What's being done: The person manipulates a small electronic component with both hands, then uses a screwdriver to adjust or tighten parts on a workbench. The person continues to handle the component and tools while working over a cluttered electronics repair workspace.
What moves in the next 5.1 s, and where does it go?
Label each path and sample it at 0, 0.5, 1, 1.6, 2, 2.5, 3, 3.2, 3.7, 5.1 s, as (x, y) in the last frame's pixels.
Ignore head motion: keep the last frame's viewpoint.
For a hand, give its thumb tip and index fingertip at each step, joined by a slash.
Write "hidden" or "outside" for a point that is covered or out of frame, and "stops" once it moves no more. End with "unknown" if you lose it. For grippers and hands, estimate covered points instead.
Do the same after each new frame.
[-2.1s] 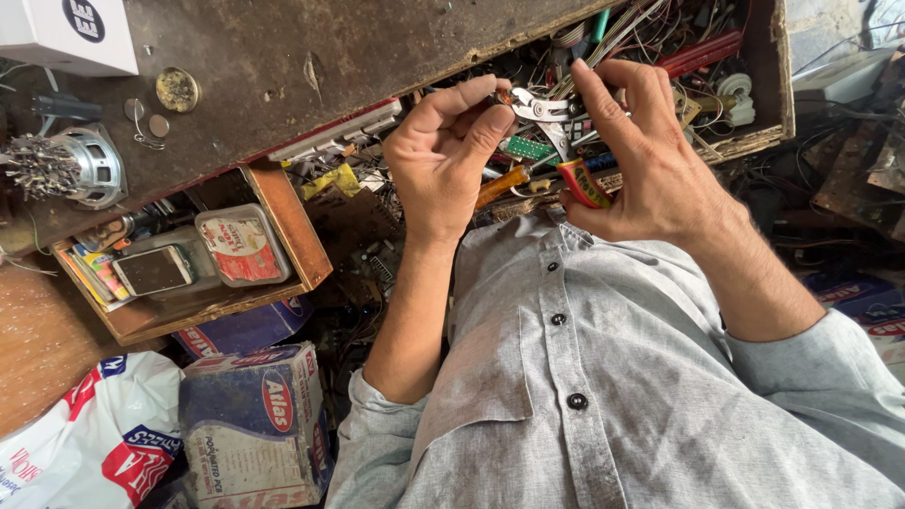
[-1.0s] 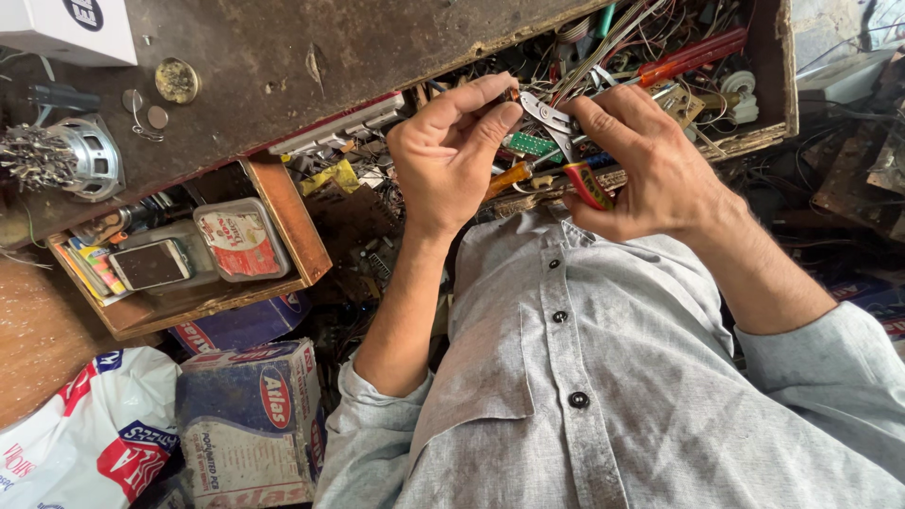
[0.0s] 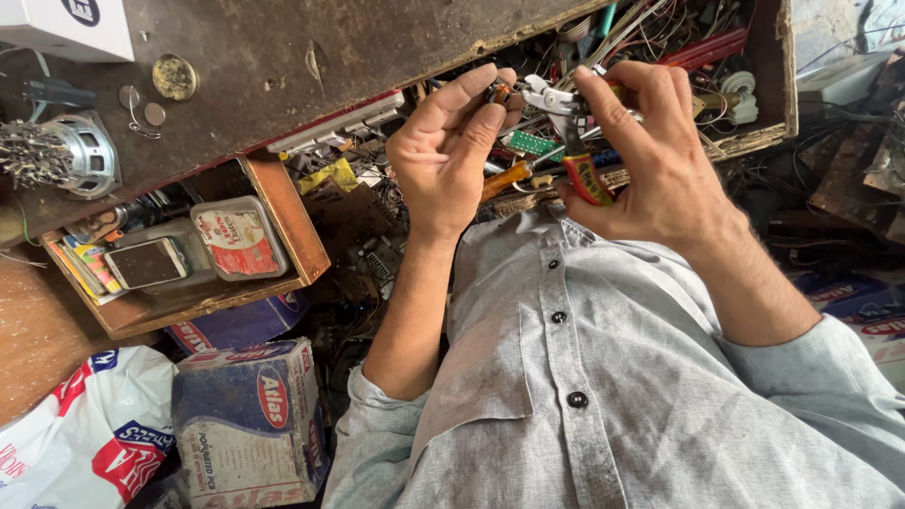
small copper-coil electronic component: (499, 93) (506, 100) (506, 102) (498, 95) (507, 94) (510, 97) (514, 98) (513, 96) (500, 91) (548, 118)
wire cutter with red and yellow handles: (578, 120) (570, 131) (568, 142) (599, 106) (580, 120) (570, 130) (570, 142) (570, 141) (600, 99) (600, 96)
left hand: (494, 109)/(489, 73) (502, 115)/(496, 85) (505, 114)/(499, 87) (484, 105)/(493, 79) (509, 112)/(497, 76) (513, 115)/(500, 84) (514, 113)/(508, 89) (512, 110)/(508, 88) (502, 111)/(493, 77) (531, 135)/(541, 105)
right hand: (575, 187)/(582, 73) (574, 192)/(567, 95) (575, 190)/(573, 112) (598, 167)/(608, 70) (578, 197)/(580, 81) (571, 206)/(563, 100) (574, 202)/(568, 109) (580, 201)/(571, 114) (593, 162)/(611, 66) (557, 123)/(564, 109)

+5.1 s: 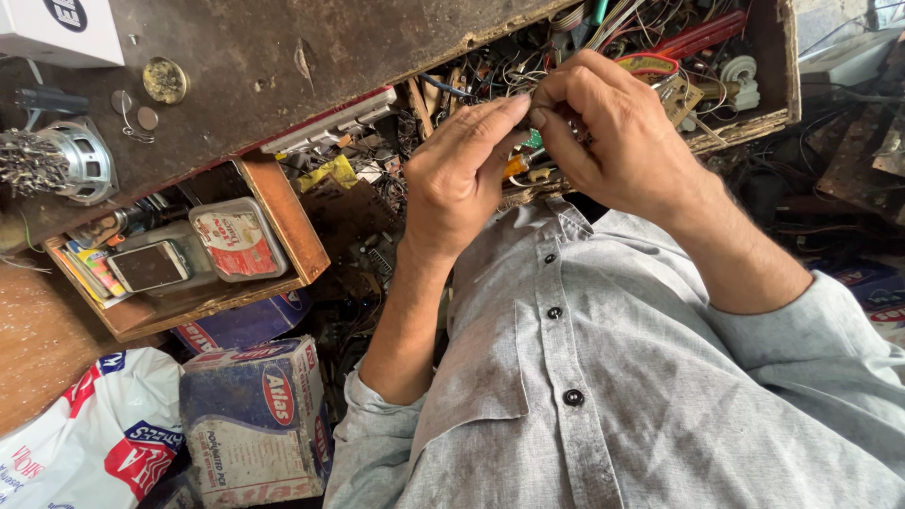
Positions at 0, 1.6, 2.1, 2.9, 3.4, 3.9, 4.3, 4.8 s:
small copper-coil electronic component: (533, 113) (435, 95) (395, 130) (447, 110) (483, 89) (492, 88) (498, 95) (486, 98)
small yellow-handled flat screwdriver: hidden hidden hidden hidden hidden (552, 117) (533, 114) (526, 121)
left hand: (517, 130)/(524, 100) (432, 115)/(424, 92) (390, 142)/(381, 124) (434, 121)/(430, 108) (465, 87)/(473, 70) (475, 90)/(484, 76) (484, 95)/(491, 77) (496, 115)/(499, 106)

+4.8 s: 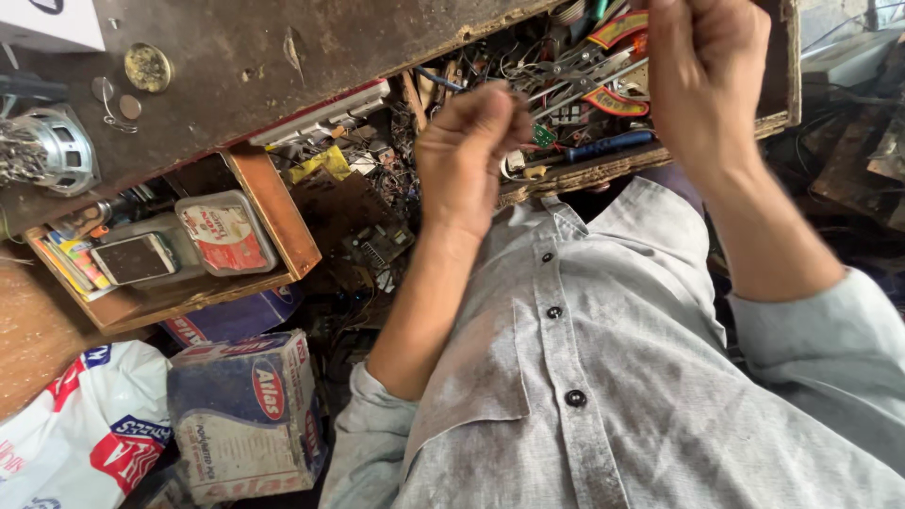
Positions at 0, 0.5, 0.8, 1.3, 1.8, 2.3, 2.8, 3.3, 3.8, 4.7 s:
small copper-coil electronic component: (491, 80) (478, 83) (486, 83) (484, 93) (524, 101) (524, 102) (498, 84) (492, 86) (505, 85) (480, 83)
small yellow-handled flat screwdriver: (532, 105) (525, 113) (523, 109) (616, 11) (570, 82) (579, 77) (542, 118) (527, 113) (559, 80) hidden
left hand: (501, 98)/(504, 88) (463, 85)/(462, 65) (473, 88)/(471, 70) (498, 112)/(475, 78) (539, 124)/(502, 68) (518, 109)/(525, 87) (491, 92)/(497, 67) (500, 99)/(502, 74) (499, 96)/(507, 64) (486, 100)/(472, 64)
right hand: outside/(630, 29) (532, 120)/(523, 119) (538, 122)/(529, 123) (607, 36)/(597, 59) (549, 100)/(540, 111) (543, 106)/(551, 82) (550, 127)/(541, 156) (538, 111)/(531, 127) (568, 93)/(551, 118) (548, 93)/(550, 24)

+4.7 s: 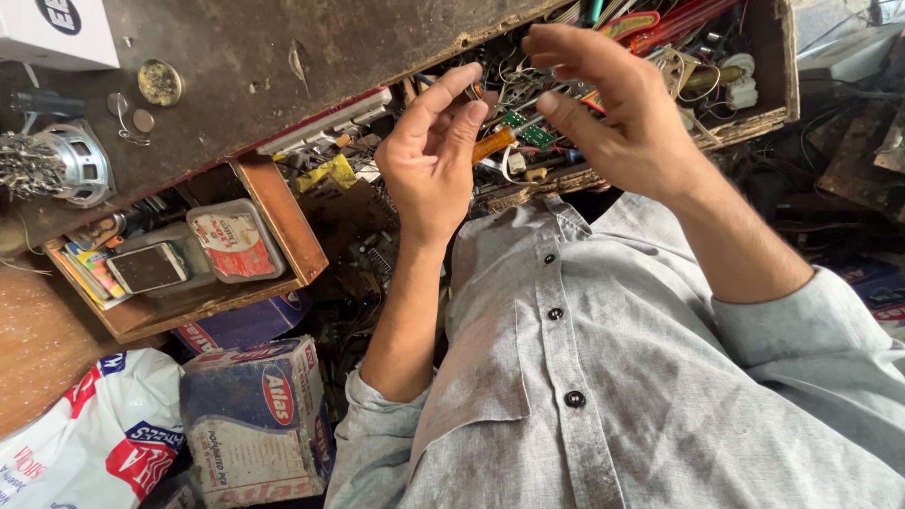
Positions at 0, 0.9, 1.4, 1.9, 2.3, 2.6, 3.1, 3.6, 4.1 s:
small copper-coil electronic component: (474, 92) (398, 125) (389, 128) (385, 125) (485, 133) (508, 135) (517, 136) (525, 145) (543, 143)
left hand: (480, 109)/(466, 74) (404, 137)/(391, 113) (395, 140)/(382, 115) (392, 138)/(377, 114) (490, 145)/(480, 121) (510, 148)/(502, 118) (519, 148)/(513, 117) (518, 153)/(520, 127) (531, 152)/(538, 132)
right hand: (539, 100)/(538, 34) (767, 53)/(756, 65) (837, 56)/(829, 58) (821, 74)/(821, 68) (642, 104)/(641, 92) (544, 143)/(537, 131) (530, 155)/(525, 131) (536, 145)/(530, 136) (555, 135)/(543, 135)

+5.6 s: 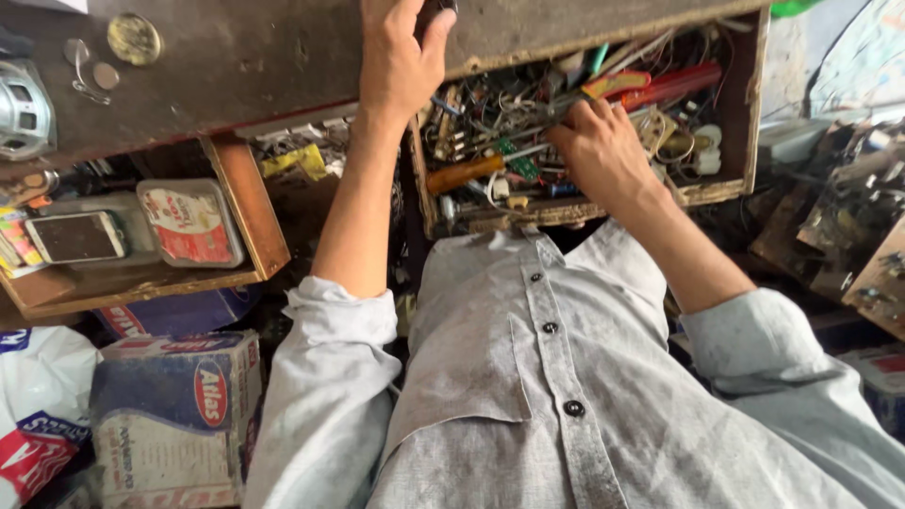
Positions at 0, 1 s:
long orange-handled screwdriver: (505, 158) (754, 33)
right hand: (565, 149)/(547, 133) (662, 90)/(640, 93)

